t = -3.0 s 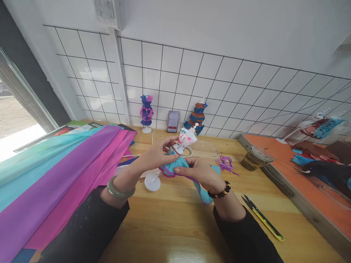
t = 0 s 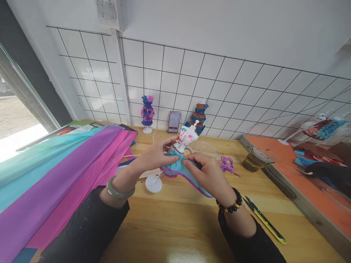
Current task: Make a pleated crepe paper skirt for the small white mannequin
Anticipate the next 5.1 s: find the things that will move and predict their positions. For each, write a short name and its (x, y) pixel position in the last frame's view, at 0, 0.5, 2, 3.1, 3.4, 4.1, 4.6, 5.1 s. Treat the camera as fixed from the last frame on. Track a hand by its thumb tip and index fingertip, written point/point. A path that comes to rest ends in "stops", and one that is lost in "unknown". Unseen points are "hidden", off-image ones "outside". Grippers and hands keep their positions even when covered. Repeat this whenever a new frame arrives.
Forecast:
right hand: (184, 161)/(181, 164) (185, 163)/(181, 166) (183, 159)/(186, 163) (183, 159)/(183, 162) (184, 158)/(183, 162) (185, 162)/(181, 165) (182, 162)/(183, 165) (182, 162)/(182, 171)

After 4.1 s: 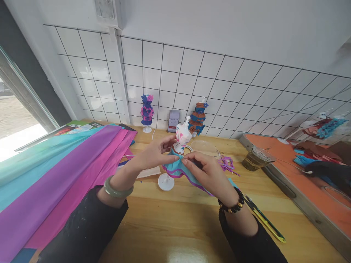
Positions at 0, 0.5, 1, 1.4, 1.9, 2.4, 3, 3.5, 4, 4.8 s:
turquoise and purple crepe paper strip: (185, 170) (185, 169) (185, 170) (185, 171) (185, 173) (185, 173) (185, 174) (186, 174) (186, 174) (173, 164)
left hand: (181, 158)/(188, 139) (180, 157)/(185, 140) (180, 158)/(187, 142) (180, 159)/(188, 139) (181, 160)/(188, 142) (180, 159)/(188, 140) (181, 161)/(188, 141) (182, 160)/(190, 140) (184, 163)/(190, 143) (180, 148)/(180, 143)

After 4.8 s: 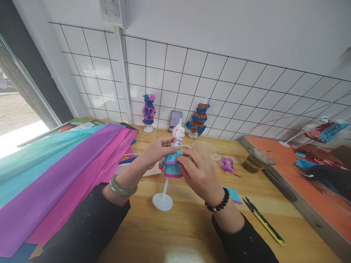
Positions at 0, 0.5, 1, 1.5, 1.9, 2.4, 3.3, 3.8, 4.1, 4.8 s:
small white mannequin on a round stand: (175, 146) (175, 146) (176, 145) (182, 150) (183, 150) (182, 148) (185, 149) (183, 150) (179, 147) (179, 146)
turquoise and purple crepe paper strip: (175, 164) (175, 159) (178, 162) (181, 172) (183, 171) (186, 169) (188, 170) (186, 170) (182, 163) (177, 161)
left hand: (182, 148)/(182, 143) (181, 147)/(180, 144) (180, 149)/(183, 141) (181, 156)/(179, 129) (183, 159)/(180, 129) (180, 158)/(178, 128) (181, 160)/(182, 130) (185, 159)/(183, 130) (182, 150)/(177, 128) (182, 148)/(175, 128)
right hand: (184, 162)/(177, 161) (177, 167)/(173, 172) (185, 164)/(182, 159) (182, 160)/(184, 164) (182, 159)/(185, 163) (185, 158)/(185, 163) (184, 159)/(186, 162) (183, 159)/(186, 162) (187, 159)/(188, 152) (180, 170)/(174, 174)

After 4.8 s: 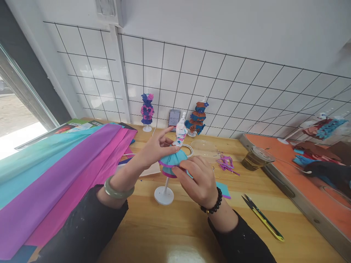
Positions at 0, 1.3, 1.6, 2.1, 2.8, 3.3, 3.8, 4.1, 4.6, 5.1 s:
turquoise and purple crepe paper strip: (176, 160) (181, 169) (181, 167) (182, 167) (181, 168) (182, 169) (182, 170) (183, 170) (184, 170) (180, 163)
left hand: (180, 147)/(174, 127) (177, 160)/(180, 133) (176, 157)/(180, 132) (177, 156)/(179, 131) (177, 155)/(179, 130) (179, 159)/(179, 131) (178, 159)/(179, 131) (179, 161)/(183, 132) (180, 160)/(181, 130) (180, 151)/(176, 130)
right hand: (179, 169)/(173, 173) (181, 159)/(180, 161) (182, 159)/(181, 160) (184, 155)/(184, 163) (182, 162)/(179, 161) (183, 160)/(181, 163) (182, 162)/(178, 165) (182, 160)/(181, 161) (182, 158)/(182, 161) (183, 158)/(184, 153)

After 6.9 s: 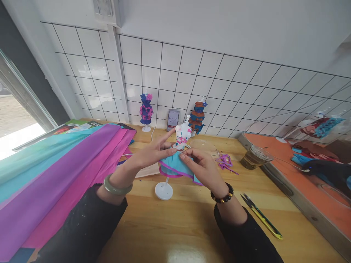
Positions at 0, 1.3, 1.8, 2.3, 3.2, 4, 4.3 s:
turquoise and purple crepe paper strip: (180, 166) (180, 167) (180, 166) (182, 168) (182, 168) (180, 165) (173, 159)

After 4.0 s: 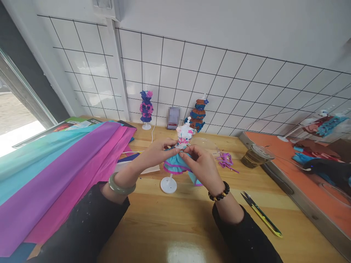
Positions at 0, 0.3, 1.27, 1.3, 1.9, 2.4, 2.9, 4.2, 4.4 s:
small white mannequin on a round stand: (180, 146) (174, 143) (175, 143) (176, 143) (177, 146) (178, 146) stops
turquoise and purple crepe paper strip: (180, 163) (174, 157) (176, 157) (179, 158) (181, 162) (182, 162) (179, 163) stops
left hand: (182, 149)/(184, 151) (176, 142)/(178, 147) (176, 145)/(179, 143) (176, 145)/(179, 144) (176, 147)/(179, 146) (176, 148)/(179, 145) (177, 148)/(180, 146) (178, 152)/(184, 146) (177, 151)/(184, 146)
right hand: (182, 153)/(183, 155) (178, 158)/(176, 154) (185, 154)/(182, 151) (186, 153)/(183, 150) (181, 158)/(183, 152) (185, 155)/(185, 157) (181, 157)/(182, 157) (181, 153)/(180, 162) (181, 153)/(181, 161)

